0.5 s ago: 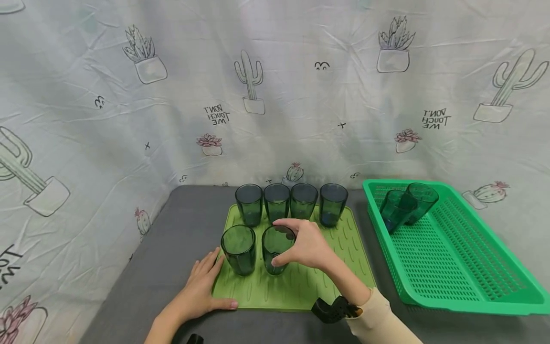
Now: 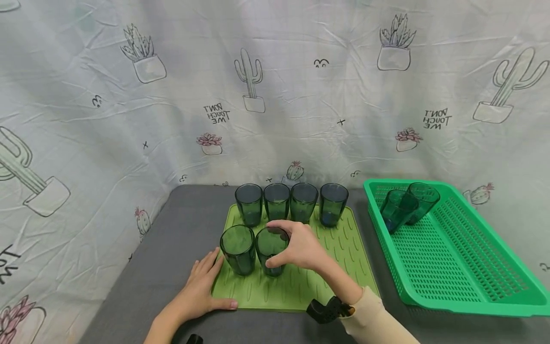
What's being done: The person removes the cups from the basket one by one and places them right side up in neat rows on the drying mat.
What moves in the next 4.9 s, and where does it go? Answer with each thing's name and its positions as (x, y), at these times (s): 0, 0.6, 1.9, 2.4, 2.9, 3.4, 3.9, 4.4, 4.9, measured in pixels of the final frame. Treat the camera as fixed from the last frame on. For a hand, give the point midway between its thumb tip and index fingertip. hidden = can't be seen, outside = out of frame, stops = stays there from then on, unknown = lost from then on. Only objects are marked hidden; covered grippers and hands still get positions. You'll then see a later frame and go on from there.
right hand: (262, 246) (263, 245) (263, 244) (262, 243) (261, 243) (261, 243) (264, 240) (292, 229) (397, 183)

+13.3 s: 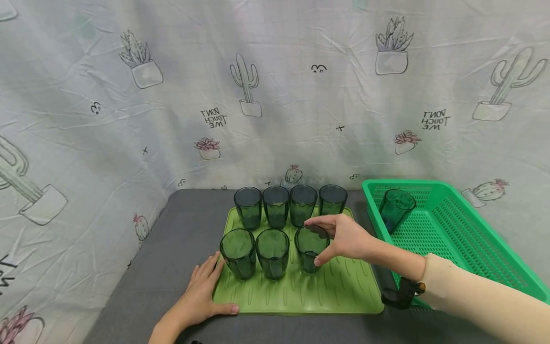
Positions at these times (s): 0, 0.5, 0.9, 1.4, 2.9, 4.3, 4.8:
right hand: (306, 245) (306, 242) (304, 241) (306, 236) (322, 212) (401, 188) (397, 199)

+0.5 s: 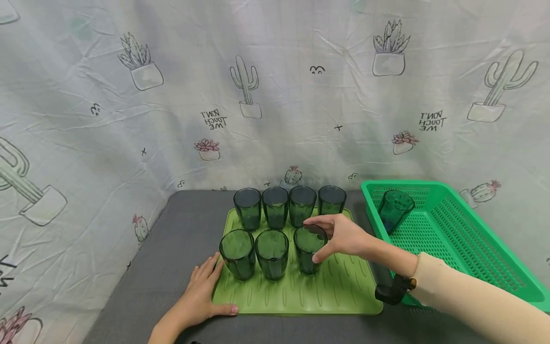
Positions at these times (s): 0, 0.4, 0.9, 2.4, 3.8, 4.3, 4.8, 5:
right hand: (306, 243) (303, 242) (305, 237) (321, 213) (400, 189) (396, 199) stops

